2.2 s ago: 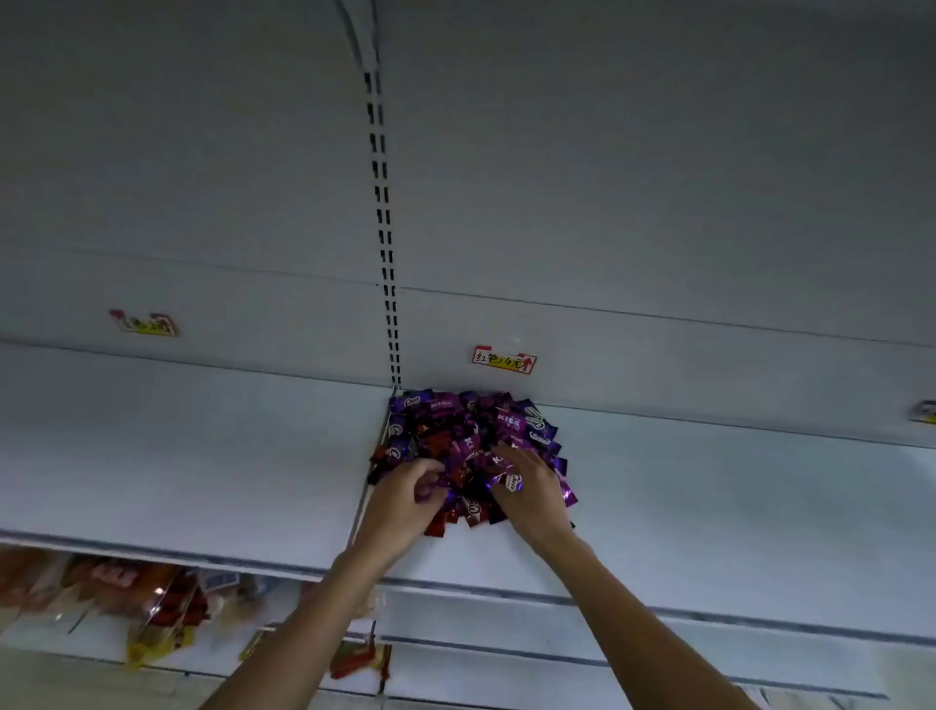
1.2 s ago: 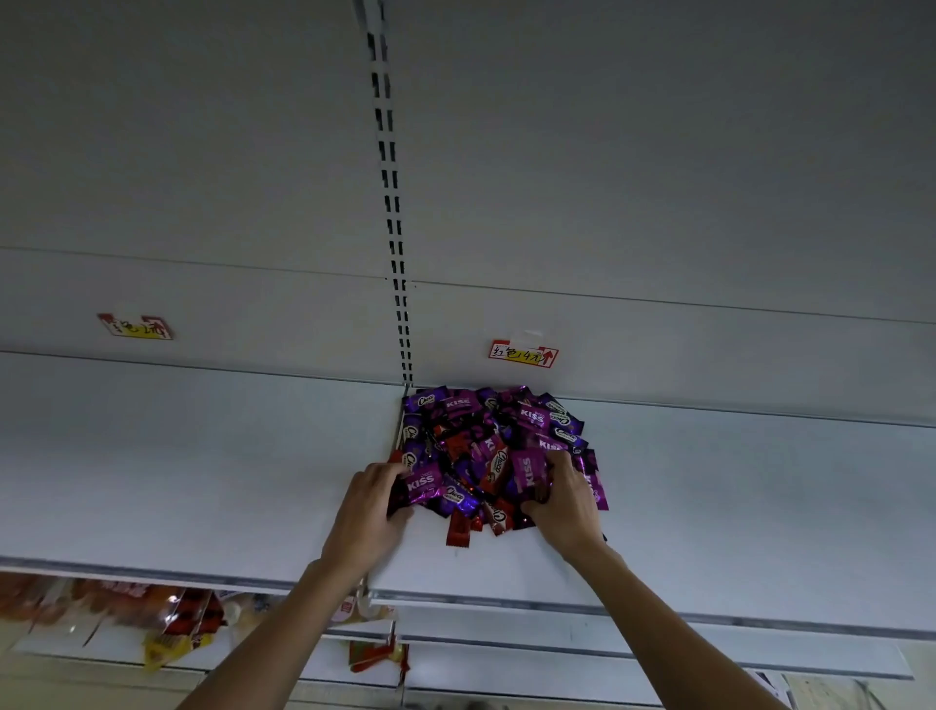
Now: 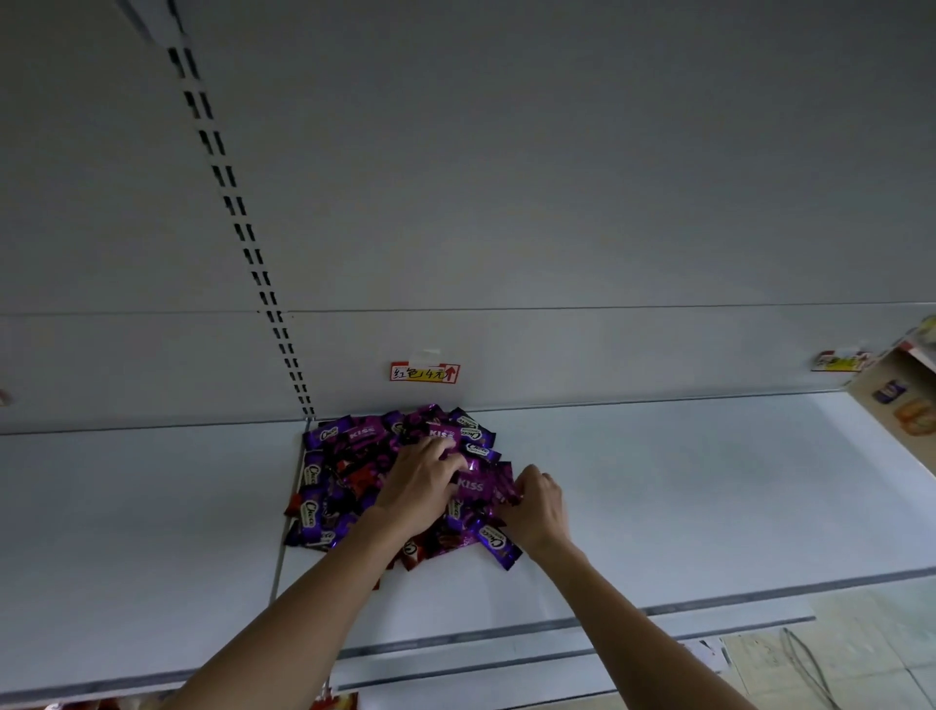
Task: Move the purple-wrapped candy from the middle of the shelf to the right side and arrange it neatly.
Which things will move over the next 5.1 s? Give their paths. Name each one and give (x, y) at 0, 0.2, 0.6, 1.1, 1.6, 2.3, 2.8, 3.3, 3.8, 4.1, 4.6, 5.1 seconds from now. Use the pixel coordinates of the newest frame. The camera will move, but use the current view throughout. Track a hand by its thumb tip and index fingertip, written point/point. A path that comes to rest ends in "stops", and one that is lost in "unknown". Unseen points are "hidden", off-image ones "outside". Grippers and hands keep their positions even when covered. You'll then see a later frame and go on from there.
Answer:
bunch of magenta KISS candies: (452, 455) (442, 456) (422, 458) (393, 460) (318, 504) (317, 489) (401, 486) (472, 541) (643, 599) (744, 626) (779, 556) (766, 491)
bunch of magenta KISS candies: (494, 483) (501, 485) (504, 478) (476, 458) (400, 481) (407, 495) (525, 560) (648, 706) outside outside outside outside
left hand: (458, 476)/(467, 454) (457, 475)/(463, 440) (454, 466)/(455, 454) (371, 467)/(375, 431) (288, 519)/(292, 483) (300, 512)/(304, 478) (387, 537)/(382, 470) (470, 610)/(482, 534) (753, 679)/(758, 653) outside/(921, 685) outside (915, 502)/(912, 487)
right hand: (505, 498)/(517, 488) (496, 497)/(516, 475) (497, 492)/(506, 477) (452, 473)/(466, 458) (374, 500)/(397, 463) (393, 507)/(399, 488) (496, 567)/(517, 529) (611, 692)/(661, 633) outside outside outside outside

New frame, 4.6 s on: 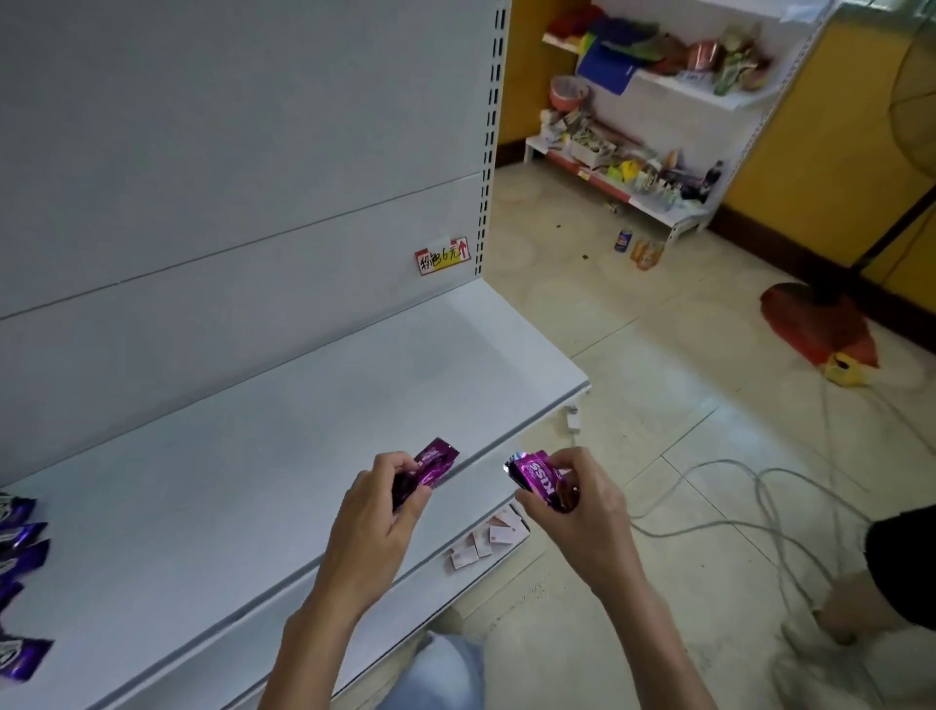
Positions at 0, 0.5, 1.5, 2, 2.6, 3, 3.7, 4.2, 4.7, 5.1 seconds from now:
bunch of magenta KISS candies: (426, 468) (441, 385) (437, 360) (429, 359) stops
bunch of magenta KISS candies: (543, 479) (522, 361) (479, 337) (487, 334) stops
left hand: (428, 485)/(422, 473) (455, 387)/(445, 375) (443, 351)/(428, 338) (388, 450)/(353, 440) outside unknown
right hand: (517, 496)/(543, 468) (512, 368)/(522, 348) (482, 341)/(474, 316) (446, 379)/(421, 352) outside outside outside outside outside outside

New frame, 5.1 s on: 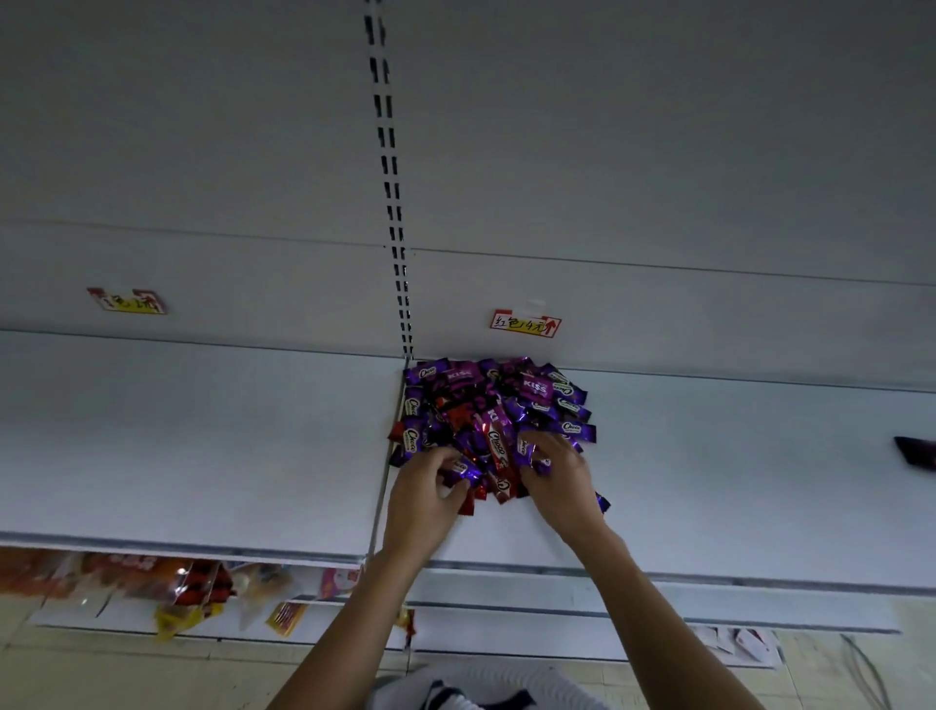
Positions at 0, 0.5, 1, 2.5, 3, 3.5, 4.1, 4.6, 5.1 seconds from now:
bunch of dark purple candies: (461, 470) (456, 470) (463, 457) (492, 432) (494, 432) (441, 407) (233, 577) outside outside
bunch of dark purple candies: (532, 455) (532, 449) (525, 447) (582, 477) (586, 466) (580, 444) (421, 479) (90, 622) outside
left hand: (468, 478)/(462, 453) (469, 478)/(443, 431) (478, 463)/(471, 450) (498, 441)/(485, 415) (497, 436)/(488, 409) (457, 398)/(451, 408) (251, 561)/(263, 551) outside outside
right hand: (527, 468)/(520, 431) (517, 453)/(533, 426) (508, 452)/(523, 432) (572, 488)/(578, 469) (583, 469)/(585, 484) (565, 444)/(564, 449) (399, 491)/(390, 474) (46, 645)/(16, 633) outside

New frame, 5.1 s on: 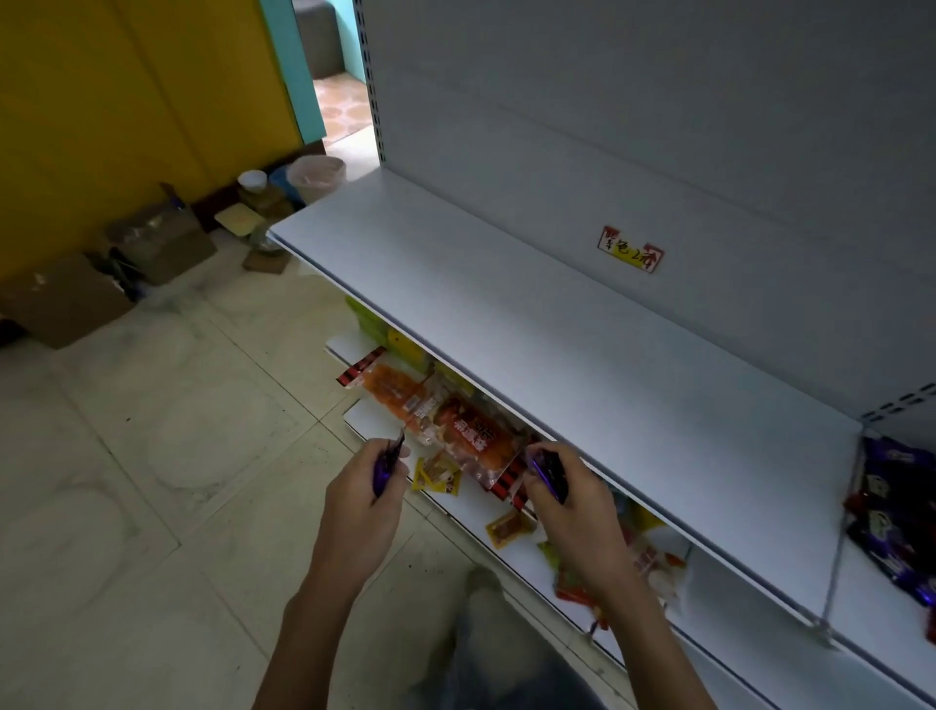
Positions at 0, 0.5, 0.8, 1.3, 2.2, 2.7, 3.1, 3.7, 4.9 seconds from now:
bunch of dark purple candies: (388, 466) (480, 319) (523, 300) (549, 323) stops
bunch of dark purple candies: (548, 473) (563, 331) (600, 331) (601, 336) (608, 348) stops
left hand: (405, 458)/(416, 454) (468, 328)/(488, 297) (518, 309)/(535, 283) (546, 327)/(546, 312) (587, 330)/(608, 319) (738, 599)/(779, 604) (861, 658)/(916, 669) outside outside
right hand: (524, 468)/(522, 449) (553, 329)/(547, 321) (590, 335)/(594, 320) (599, 341)/(612, 324) (693, 457)/(726, 440) outside outside outside outside

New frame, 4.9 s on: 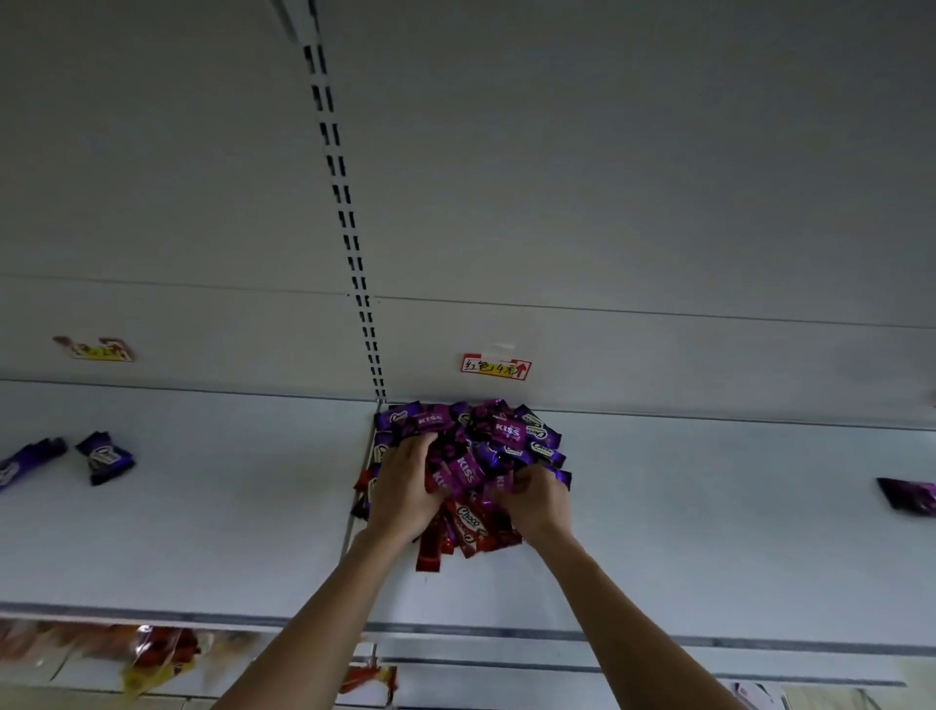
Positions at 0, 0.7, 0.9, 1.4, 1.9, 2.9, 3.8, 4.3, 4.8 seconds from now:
bunch of magenta KISS candies: (443, 474) (468, 475) (469, 476) (462, 461) (428, 458) (753, 622) outside outside outside
bunch of magenta KISS candies: (500, 487) (534, 519) (528, 516) (535, 495) (545, 498) outside outside outside outside
left hand: (460, 482)/(433, 435) (466, 469)/(460, 459) (467, 470)/(461, 455) (467, 473)/(454, 455) (419, 443)/(428, 458) (791, 642)/(792, 624) outside outside outside
right hand: (492, 489)/(504, 488) (519, 529)/(516, 501) (513, 532)/(519, 496) (539, 505)/(550, 493) (507, 507)/(519, 485) outside outside outside outside

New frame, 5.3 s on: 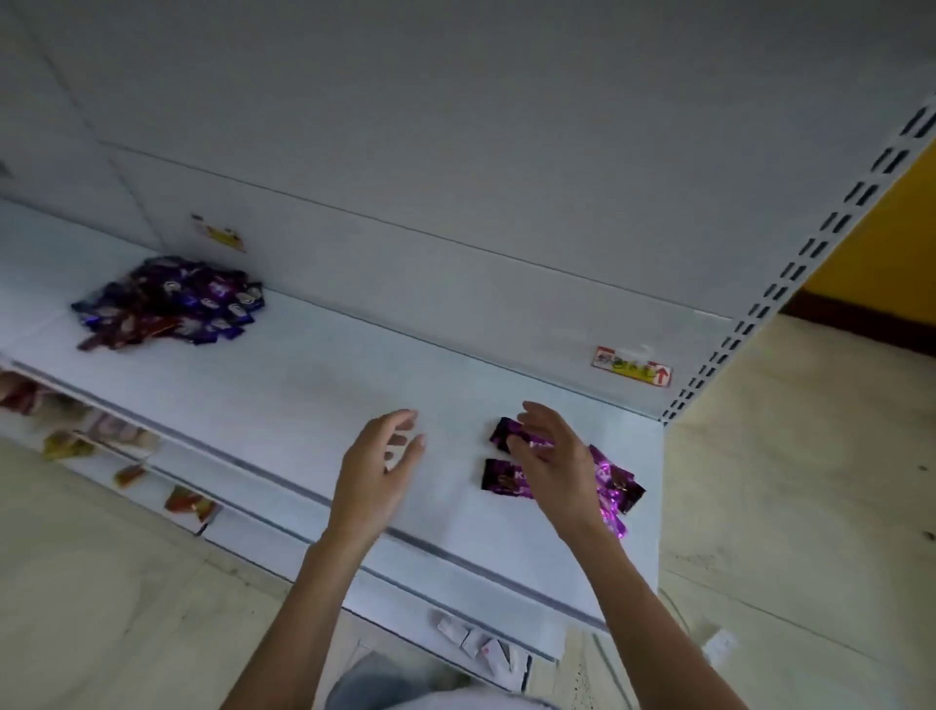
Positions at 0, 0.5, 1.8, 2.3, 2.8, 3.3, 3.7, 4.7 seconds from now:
red Dove candy: hidden hidden hidden hidden (125, 318) (150, 327) (165, 319) (152, 358)
left hand: (422, 437)/(423, 413) outside outside outside (50, 299)/(64, 285) (111, 341)/(143, 303) (111, 306)/(131, 293) (117, 277)/(131, 269)
right hand: (510, 439)/(521, 403) (148, 487)/(145, 441) outside outside (126, 325)/(143, 310) (145, 332)/(166, 315) (154, 320)/(180, 300) (165, 296)/(178, 300)

